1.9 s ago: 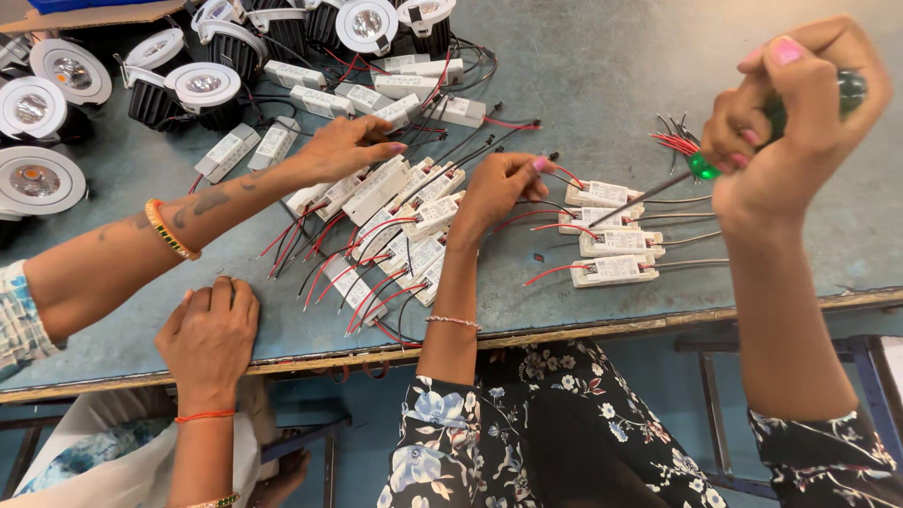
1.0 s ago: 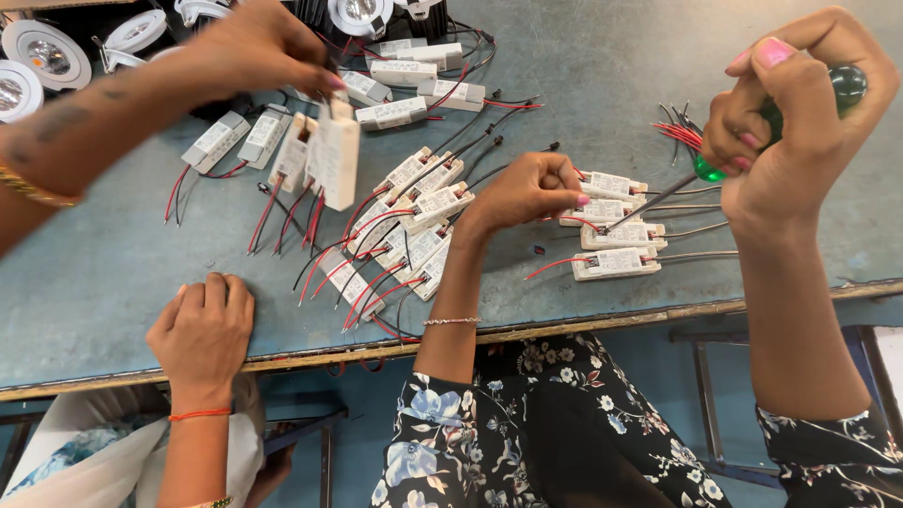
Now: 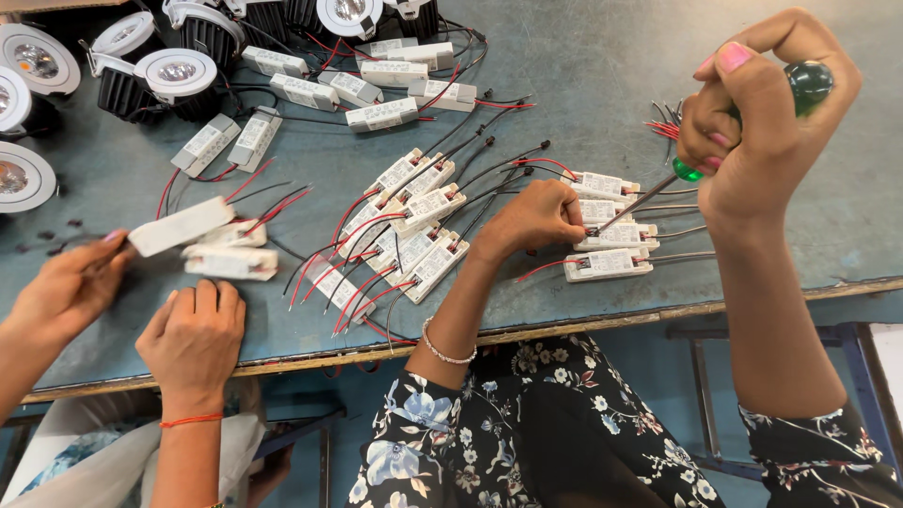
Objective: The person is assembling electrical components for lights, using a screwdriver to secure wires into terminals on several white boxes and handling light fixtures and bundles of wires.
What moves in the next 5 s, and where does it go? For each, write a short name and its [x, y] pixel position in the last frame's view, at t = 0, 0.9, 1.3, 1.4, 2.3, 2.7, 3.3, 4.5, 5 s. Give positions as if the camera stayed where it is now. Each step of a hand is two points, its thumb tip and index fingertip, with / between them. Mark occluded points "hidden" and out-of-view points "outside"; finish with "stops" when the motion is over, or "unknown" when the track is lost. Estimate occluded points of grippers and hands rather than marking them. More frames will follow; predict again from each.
green-handled screwdriver: [684, 169] [859, 246] [819, 218] [805, 202] [868, 103] [668, 356] [816, 285] [721, 345] [635, 395]
short black wire: hidden hidden hidden hidden [779, 48] [584, 332] [529, 297] [576, 298] [574, 360]
short black wire: [576, 229] hidden hidden hidden [515, 230] stops
left hand: [580, 236]/[571, 231] [549, 202]/[546, 206] [560, 281]/[559, 275] [584, 285]/[581, 279] [589, 290]/[586, 285] [602, 310]/[617, 293] [562, 266]/[559, 264] [558, 273]/[555, 274] [593, 330]/[589, 337]
right hand: [742, 53]/[731, 88] [810, 137]/[809, 151] [750, 161]/[763, 167] [739, 147]/[750, 151] [808, 6]/[815, 16] [609, 298]/[613, 295] [860, 251]/[899, 272] [670, 255]/[665, 254] [612, 323]/[604, 316]

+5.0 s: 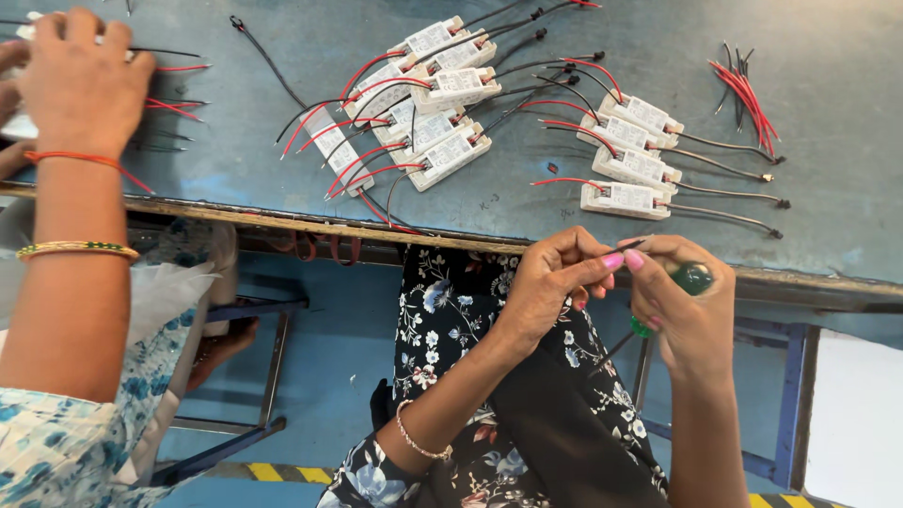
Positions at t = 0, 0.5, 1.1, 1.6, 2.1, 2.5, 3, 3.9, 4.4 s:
green-handled screwdriver: [638, 330] [643, 344] [658, 357] [684, 374] [703, 340] [850, 212] [745, 123] [755, 257] [875, 172]
short black wire: [625, 247] [617, 279] [616, 312] [685, 409] [676, 324] [848, 110] [841, 103] stops
short black wire: hidden hidden hidden hidden hidden hidden hidden [695, 258] [573, 176]
left hand: [614, 259]/[605, 267] [603, 281]/[590, 301] [602, 310]/[600, 332] [609, 356]/[589, 392] [611, 324]/[614, 355] [604, 290]/[611, 305] [588, 289]/[597, 304] [720, 265]/[729, 237] [589, 169]/[579, 169]
right hand: [636, 257]/[628, 250] [628, 286]/[624, 296] [623, 320]/[616, 335] [643, 379]/[639, 390] [665, 341]/[664, 351] [853, 112]/[848, 131] [721, 126]/[741, 142] [713, 258]/[715, 258] outside

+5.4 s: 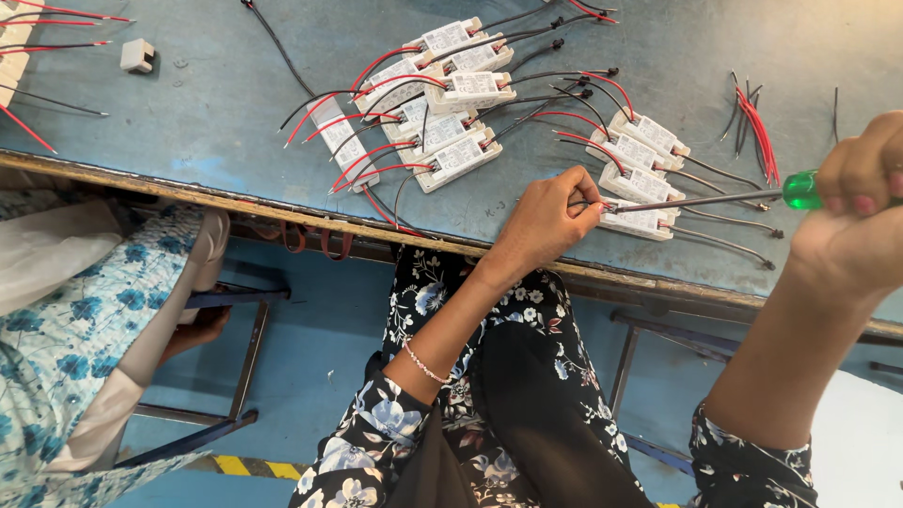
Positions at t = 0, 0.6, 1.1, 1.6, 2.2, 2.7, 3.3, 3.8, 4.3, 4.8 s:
green-handled screwdriver: [783, 193] [768, 176] [773, 190] hidden hidden hidden [874, 215] [871, 202] [853, 204] [879, 212]
short black wire: [835, 116] [835, 116] [835, 116] [835, 116] [835, 116] [835, 116] [835, 116] [835, 116] [810, 151] outside
short black wire: [584, 203] [583, 203] [591, 211] [587, 218] [572, 213] [565, 207] [556, 201] [564, 193] [569, 203] [573, 206]
left hand: [600, 209]/[590, 203] [599, 206]/[588, 203] [613, 215]/[603, 208] [603, 213]/[594, 195] [585, 199]/[570, 200] [569, 182]/[554, 186] [572, 184]/[561, 197] [578, 181]/[565, 189] [578, 186]/[567, 188] [760, 256]/[756, 217]
right hand: outside/[890, 200] outside/[868, 154] outside/[882, 158] [863, 112]/[846, 134] [784, 98]/[786, 116] unknown

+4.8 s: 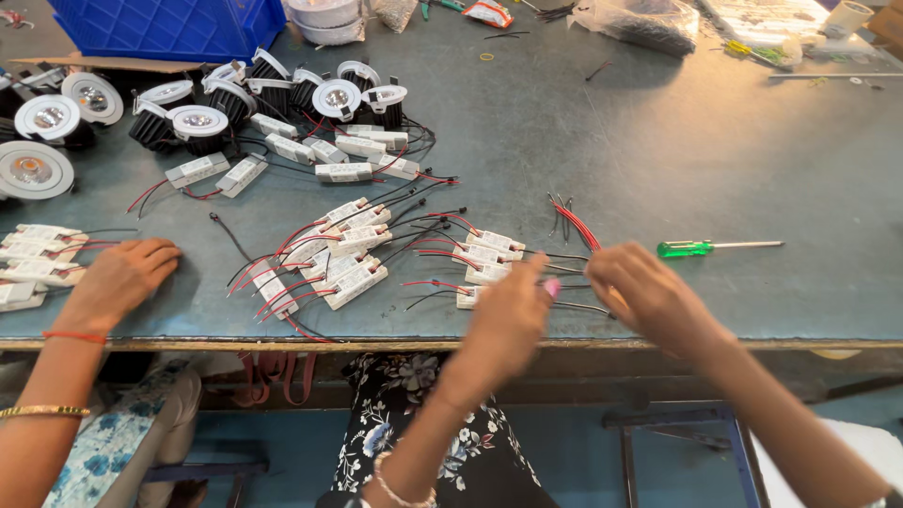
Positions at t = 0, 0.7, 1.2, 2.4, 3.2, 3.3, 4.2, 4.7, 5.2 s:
bundle of red and black wires: [574, 223] [574, 223] [574, 223] [567, 196] [633, 199] [641, 200] [652, 200] stops
short black wire: [581, 271] [595, 282] [587, 212] hidden hidden hidden hidden hidden hidden
left hand: [542, 284]/[538, 259] [543, 319]/[541, 314] [412, 271]/[415, 272] [413, 273]/[413, 278] [417, 276]/[418, 279] [419, 276]/[419, 278] [421, 279]/[420, 280] [421, 279]/[421, 279] [417, 281]/[415, 265]
right hand: [597, 284]/[598, 269] [615, 245]/[591, 263] [581, 197]/[598, 201] [573, 198]/[578, 198] [635, 202]/[647, 202] [643, 203]/[655, 201] [641, 204]/[653, 198] [585, 225]/[592, 213] [608, 222]/[601, 218]

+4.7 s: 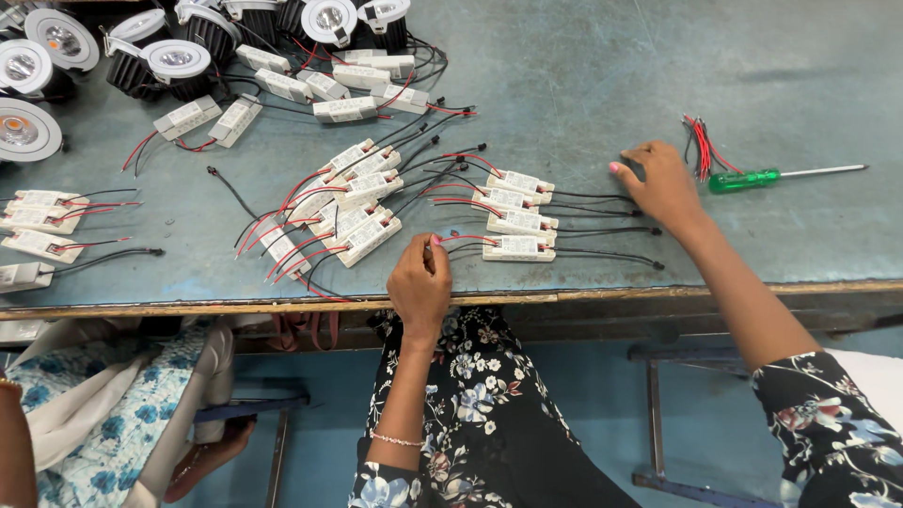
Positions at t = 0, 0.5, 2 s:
left hand: [435, 241]/[435, 241] [431, 244]/[427, 227] outside
right hand: [617, 169]/[625, 154] [643, 163]/[635, 160] [179, 193]/[184, 165]

